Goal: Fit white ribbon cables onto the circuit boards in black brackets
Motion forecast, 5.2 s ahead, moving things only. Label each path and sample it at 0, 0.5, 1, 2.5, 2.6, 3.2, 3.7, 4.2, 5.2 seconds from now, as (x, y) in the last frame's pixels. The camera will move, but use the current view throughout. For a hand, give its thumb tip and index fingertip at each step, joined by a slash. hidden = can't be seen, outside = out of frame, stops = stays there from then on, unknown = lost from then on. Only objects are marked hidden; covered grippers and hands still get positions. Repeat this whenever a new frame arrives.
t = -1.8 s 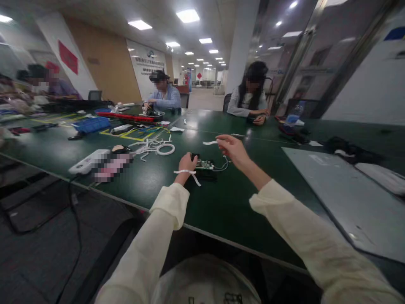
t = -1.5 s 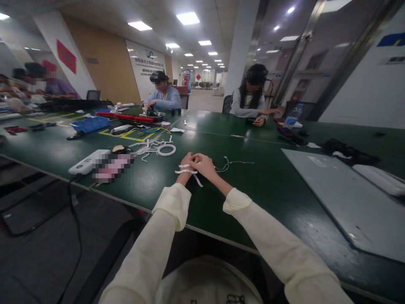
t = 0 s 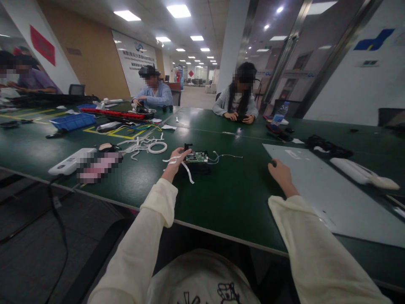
circuit board in black bracket: (197, 159) (197, 159) (198, 162) (202, 163) (202, 163) (196, 156) (191, 144) (194, 144) (198, 152)
large grey metal panel: (329, 186) (313, 184) (312, 185) (310, 184) (310, 184) (309, 184) (288, 178) (246, 173) (225, 177)
white ribbon strip: (171, 163) (169, 162) hidden hidden hidden (163, 163) hidden hidden hidden
white ribbon strip: (189, 172) (189, 170) (190, 172) (190, 172) (189, 172) (182, 161) (177, 153) (178, 153) (182, 154)
left hand: (192, 150)/(188, 150) (188, 148)/(186, 152) (190, 155)/(191, 158) (192, 162)/(197, 165) (192, 163)/(196, 165) (184, 152)/(190, 155) (176, 142)/(185, 141) (177, 142)/(186, 142) (183, 145)/(190, 147)
right hand: (270, 164)/(273, 161) (255, 165)/(256, 161) (254, 166)/(254, 162) (253, 166)/(253, 161) (253, 166)/(253, 161) (254, 165)/(253, 161) (242, 166)/(239, 164) (217, 184)/(211, 178) (209, 202)/(199, 198)

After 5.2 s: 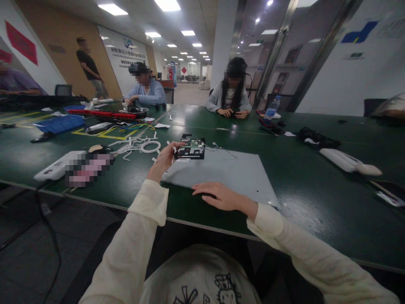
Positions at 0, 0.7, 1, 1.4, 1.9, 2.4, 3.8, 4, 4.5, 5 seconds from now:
circuit board in black bracket: (191, 149) (206, 167) (207, 168) (209, 166) (210, 164) (212, 160) (223, 162) (220, 164) (217, 166) (215, 166)
large grey metal panel: (218, 173) (209, 171) stops
white ribbon strip: hidden (176, 162) (178, 164) (179, 165) (168, 160) (169, 160) (150, 154) (154, 157) (179, 152) (185, 157)
white ribbon strip: hidden (171, 166) (172, 169) (174, 170) (167, 167) (167, 168) (149, 163) (152, 167) (176, 159) (181, 163)
white ribbon strip: (175, 152) (192, 163) (193, 166) (194, 167) (180, 154) (181, 153) (168, 144) (170, 149) (188, 145) (192, 151)
left hand: (176, 143)/(183, 144) (197, 158)/(202, 160) (196, 157)/(201, 159) (194, 154)/(198, 157) (178, 143)/(183, 151) (179, 142)/(184, 151) (164, 132)/(171, 141) (168, 137)/(174, 147) (194, 140)/(196, 149) (200, 151)/(201, 154)
right hand: (203, 198)/(192, 196) (202, 195)/(194, 189) (210, 179)/(206, 166) (212, 181)/(212, 157) (217, 179)/(217, 160) (218, 163)/(216, 154) (232, 172)/(231, 163) (229, 174)/(227, 165) (227, 175)/(224, 167) (222, 174)/(223, 169)

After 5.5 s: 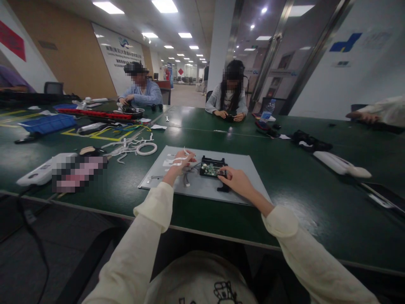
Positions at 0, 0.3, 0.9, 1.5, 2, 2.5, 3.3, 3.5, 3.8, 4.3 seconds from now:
white ribbon strip: (180, 159) (179, 159) (180, 159) (180, 159) (178, 158) (186, 164) (191, 163) (207, 164) (214, 174) (214, 173)
white ribbon strip: (176, 165) (176, 165) (176, 165) (176, 166) (174, 164) (180, 170) (187, 170) (202, 170) (208, 178) (207, 177)
white ribbon strip: (187, 154) (186, 154) (187, 155) (189, 156) (196, 159) (212, 165) (227, 153) (226, 160) (227, 162) (227, 165)
left hand: (195, 154)/(194, 156) (195, 156)/(194, 157) (194, 157)/(193, 158) (194, 156)/(193, 158) (195, 152)/(197, 153) (212, 156)/(216, 156) (202, 146)/(205, 146) (219, 156)/(222, 155) (221, 166)/(222, 161) (220, 166)/(219, 160)
right hand: (220, 176)/(220, 172) (220, 177)/(220, 172) (219, 177)/(219, 172) (218, 177)/(218, 172) (219, 176)/(217, 171) (221, 166)/(216, 172) (232, 160)/(231, 164) (229, 163)/(228, 168) (229, 165)/(229, 170) (228, 168)/(230, 174)

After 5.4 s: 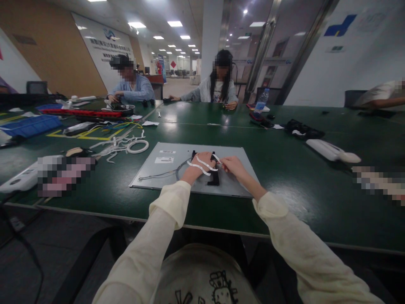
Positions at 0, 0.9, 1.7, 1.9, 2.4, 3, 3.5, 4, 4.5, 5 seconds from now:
white ribbon strip: (205, 164) (205, 163) (203, 165) (201, 164) (214, 160) (215, 175) stops
white ribbon strip: (199, 167) (199, 167) (198, 170) (196, 170) (182, 170) (190, 188) (191, 187) (189, 187) (187, 187) (232, 171)
left hand: (212, 160)/(211, 159) (212, 160)/(212, 157) (212, 155)/(211, 142) (211, 150)/(207, 140) (203, 147)/(207, 159) (210, 173)/(206, 180) (209, 176)/(204, 179) (203, 176)/(201, 178) stops
right hand: (221, 161)/(220, 167) (218, 164)/(222, 168) (220, 157)/(219, 165) (212, 164)/(214, 174) (224, 161)/(227, 168) (222, 172)/(226, 178) (220, 175)/(229, 176) (213, 184)/(212, 174) (206, 194)/(199, 193) (226, 168)/(221, 167)

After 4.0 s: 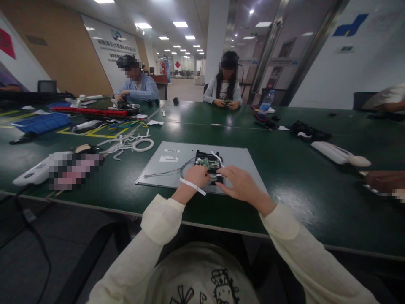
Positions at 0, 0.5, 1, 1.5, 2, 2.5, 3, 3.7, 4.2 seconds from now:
white ribbon strip: (193, 186) (192, 185) (237, 170) (203, 151) (189, 161) stops
left hand: (207, 175)/(205, 177) (206, 175)/(204, 178) (207, 174)/(205, 177) (203, 144)/(204, 150) (192, 154)/(190, 157) (191, 156)/(189, 158) (191, 157)/(189, 158) (187, 154)/(186, 156) (180, 151)/(179, 153)
right hand: (218, 183)/(216, 173) (211, 193)/(204, 191) (231, 168)/(226, 166) (210, 164)/(205, 162) (192, 171)/(190, 172) (190, 171)/(189, 172) (187, 174)/(188, 172) (182, 184)/(176, 175) (176, 207)/(167, 202)

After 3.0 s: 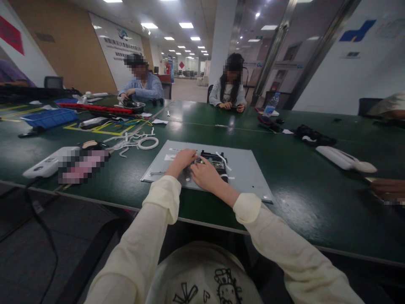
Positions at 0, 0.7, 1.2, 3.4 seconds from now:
circuit board in black bracket: (215, 165) (215, 165) (215, 165) (307, 168)
large grey metal panel: (206, 169) (206, 169) (206, 169) (305, 172)
left hand: (196, 157)/(194, 157) (192, 153)/(191, 155) (186, 150)/(184, 152) (190, 155)/(188, 158)
right hand: (192, 173)/(193, 172) (188, 182)/(182, 173) (182, 205)/(173, 199) (268, 152)/(272, 152)

